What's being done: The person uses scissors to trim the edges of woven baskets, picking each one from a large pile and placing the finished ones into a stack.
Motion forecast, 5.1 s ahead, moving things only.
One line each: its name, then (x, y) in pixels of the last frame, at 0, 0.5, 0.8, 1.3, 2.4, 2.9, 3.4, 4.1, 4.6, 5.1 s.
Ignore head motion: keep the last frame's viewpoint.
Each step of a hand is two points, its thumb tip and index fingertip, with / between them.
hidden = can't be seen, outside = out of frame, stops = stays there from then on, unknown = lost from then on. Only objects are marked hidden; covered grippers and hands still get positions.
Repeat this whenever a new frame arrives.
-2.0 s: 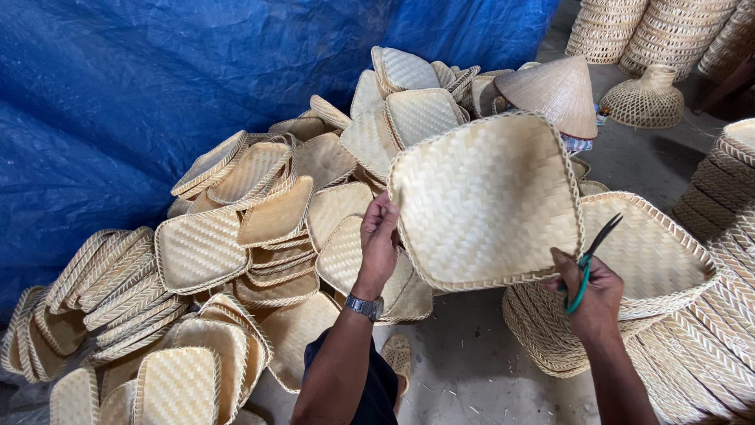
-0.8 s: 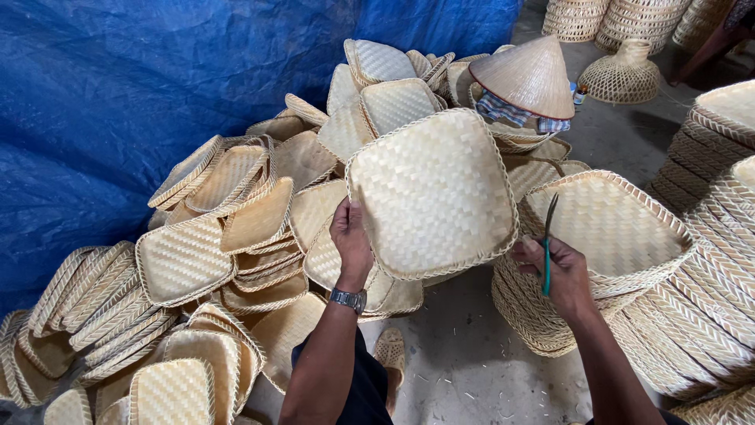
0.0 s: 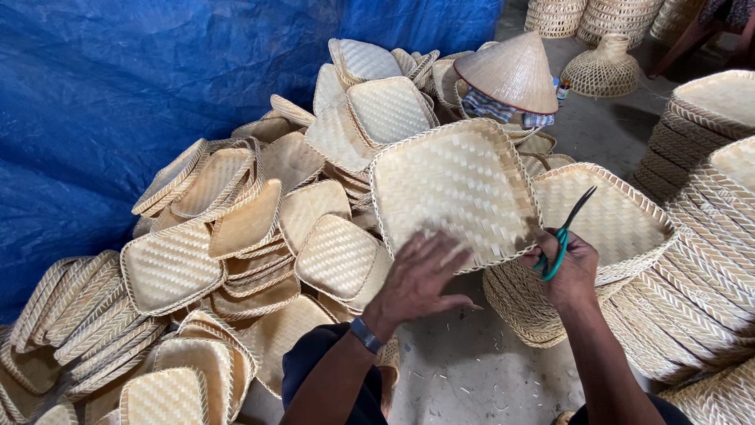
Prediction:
green-handled scissors: (563, 233) (579, 228) (583, 230) (550, 236) (594, 249) (666, 240) (667, 247) (642, 281) (595, 310) (573, 298)
square woven bamboo basket: (455, 196) (449, 210) (441, 198) (429, 175) (510, 208) (614, 190) (608, 208) (602, 207) (625, 218) (625, 218)
left hand: (463, 296)/(459, 245) (416, 235)/(420, 218) (376, 217)/(380, 204) (350, 207)/(365, 192) (459, 273)/(478, 263) (438, 248)/(440, 223) (435, 248)/(435, 227) (314, 231)/(308, 222) (325, 289)/(318, 299) (334, 274)/(318, 289)
right hand: (539, 232)/(538, 234) (557, 224)/(548, 231) (556, 230)/(554, 232) (527, 243)/(527, 240) (572, 245)/(577, 256) (641, 233)/(641, 248) (645, 242)/(648, 261) (613, 287)/(620, 293) (580, 319)/(595, 315) (556, 306)/(576, 308)

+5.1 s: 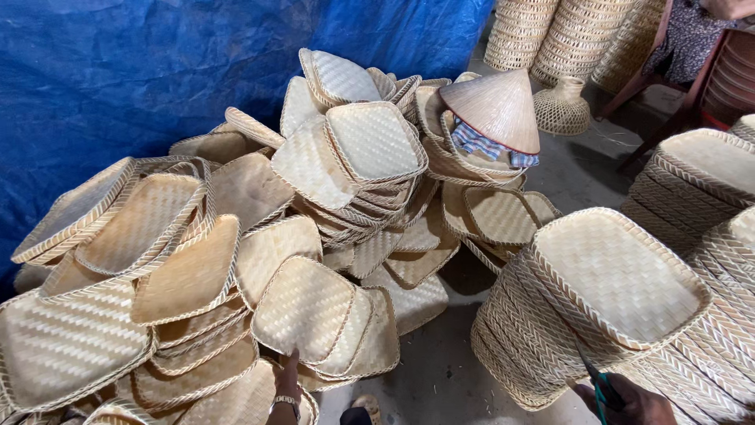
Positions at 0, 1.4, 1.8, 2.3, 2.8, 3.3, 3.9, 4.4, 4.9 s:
green-handled scissors: (596, 380) (573, 412) (607, 408) (628, 346) (670, 339) (739, 369) (680, 382) (696, 379) (709, 391)
square woven bamboo basket: (303, 308) (349, 290) (424, 268) (462, 267) (537, 350) (602, 287) (575, 312) (538, 364) (562, 418)
left hand: (299, 340)/(275, 356) (279, 304)/(287, 307) (315, 289)/(330, 277) (341, 300)/(358, 278) (408, 310)/(418, 307) (480, 367)/(486, 326) (446, 353)/(460, 319) (396, 317)/(425, 297) (426, 325)/(444, 322)
right hand: (578, 389)/(600, 392) (556, 418)/(577, 411) (584, 408)/(573, 384) (607, 352)/(597, 343) (637, 343)/(642, 340) (698, 349)/(704, 361) (647, 373)/(655, 380) (667, 385)/(669, 375) (662, 389)/(676, 383)

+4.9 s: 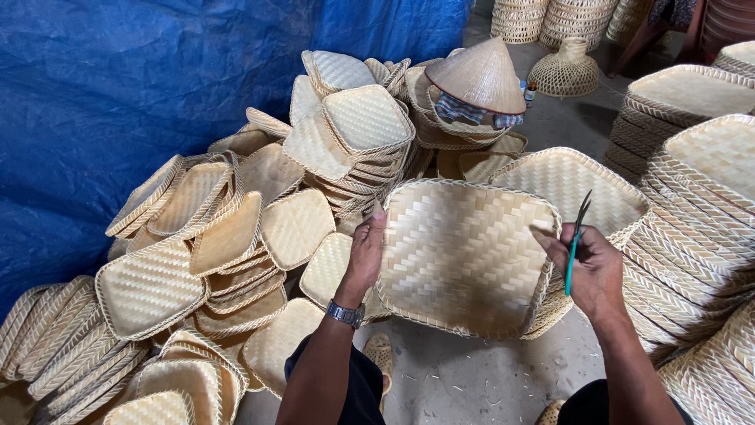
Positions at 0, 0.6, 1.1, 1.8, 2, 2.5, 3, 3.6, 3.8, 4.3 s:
green-handled scissors: (576, 238) (528, 270) (543, 266) (525, 262) (511, 275) (407, 271) (391, 266) (436, 278) (513, 230) (513, 215)
square woven bamboo basket: (467, 259) (456, 303) (459, 287) (450, 291) (441, 212) (410, 159) (409, 160) (390, 163) (388, 173) (413, 200)
left hand: (378, 208)/(399, 214) (437, 237)/(437, 229) (419, 224)/(411, 208) (429, 240)/(437, 235) (368, 204)/(377, 190) (331, 204)/(337, 185) (331, 206)/(335, 187) (310, 207)/(315, 185) (303, 206)/(310, 187) (327, 204)/(340, 191)
right hand: (544, 242)/(558, 238) (513, 270)/(530, 272) (528, 260)/(538, 264) (508, 269)/(520, 248) (477, 283)/(493, 259) (393, 286)/(425, 284) (377, 280)/(411, 279) (412, 287)/(436, 263) (497, 233)/(501, 223) (502, 218)/(516, 219)

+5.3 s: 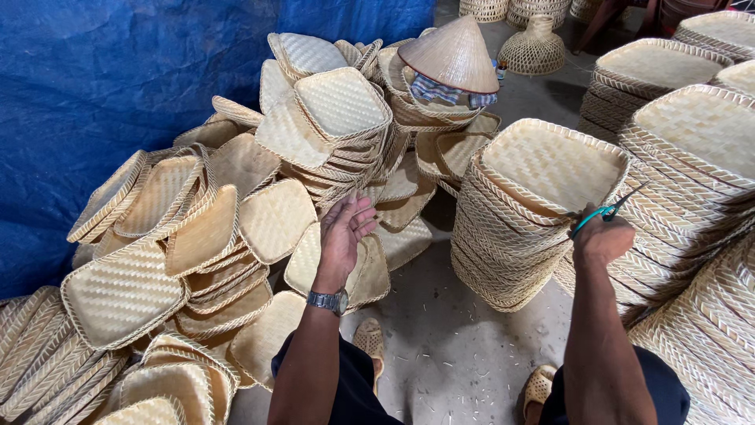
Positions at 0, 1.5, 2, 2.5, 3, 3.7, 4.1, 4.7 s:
green-handled scissors: (608, 211) (524, 238) (482, 288) (476, 286) (475, 290) (485, 289) (504, 288) (514, 288)
square woven bamboo basket: (314, 262) (314, 262) (314, 262) (314, 262) (314, 262) (339, 262) hidden hidden
left hand: (351, 201)/(358, 196) (273, 232)/(280, 228) (313, 319)/(320, 329) (331, 289)/(338, 309) (337, 286)/(345, 300) (382, 282)/(373, 290) unknown
right hand: (588, 205)/(597, 222) (526, 247)/(535, 236) (486, 300)/(485, 282) (482, 296)/(480, 279) (480, 298)/(488, 286) (492, 299)/(503, 288) (512, 297)/(525, 286) (516, 300)/(524, 288)

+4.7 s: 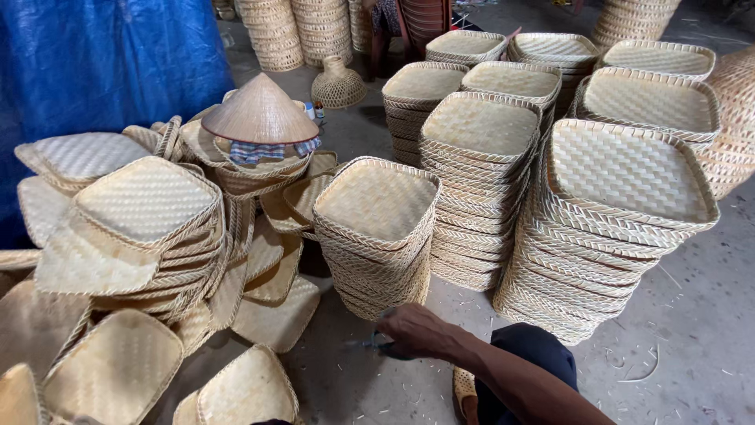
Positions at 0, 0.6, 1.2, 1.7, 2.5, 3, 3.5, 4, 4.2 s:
green-handled scissors: (375, 342) (390, 279) (395, 267) (391, 269) (416, 258) (416, 261) (410, 268) (307, 325) (240, 320)
square woven bamboo basket: hidden (289, 284) (303, 275) (287, 269) (333, 299) (345, 308) (241, 268) (82, 280) (66, 288)
right hand: (380, 354)/(384, 338) (374, 280)/(371, 294) (374, 269)/(373, 278) (370, 275)/(366, 274) (393, 266)/(398, 267) (399, 270)/(402, 275) (393, 273)/(385, 273) (293, 347)/(294, 312) (236, 336)/(232, 299)

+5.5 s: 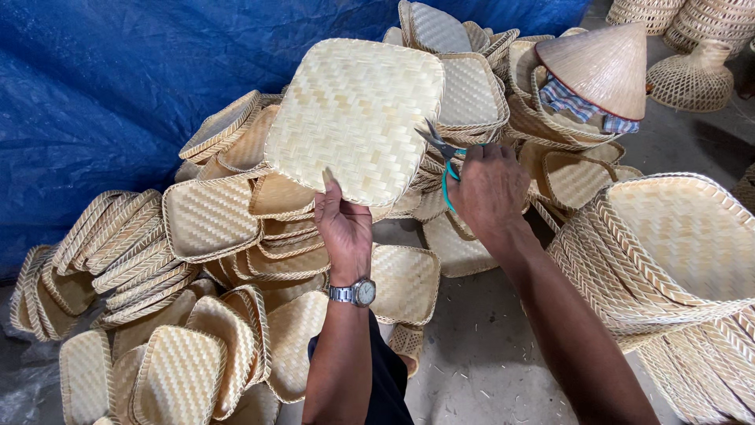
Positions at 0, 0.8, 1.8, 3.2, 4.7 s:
green-handled scissors: (447, 153) (461, 160) (498, 172) (505, 187) (438, 261)
square woven bamboo basket: (355, 122) (347, 108) (362, 104) (377, 108) (380, 120)
left hand: (328, 183)/(326, 171) (323, 184)/(320, 182) (316, 186)/(309, 162) (330, 189)/(323, 167) (332, 189)/(328, 169)
right hand: (450, 174)/(476, 162) (465, 170)/(484, 170) (486, 187)/(516, 179) (490, 198)/(503, 203) (425, 267)/(442, 268)

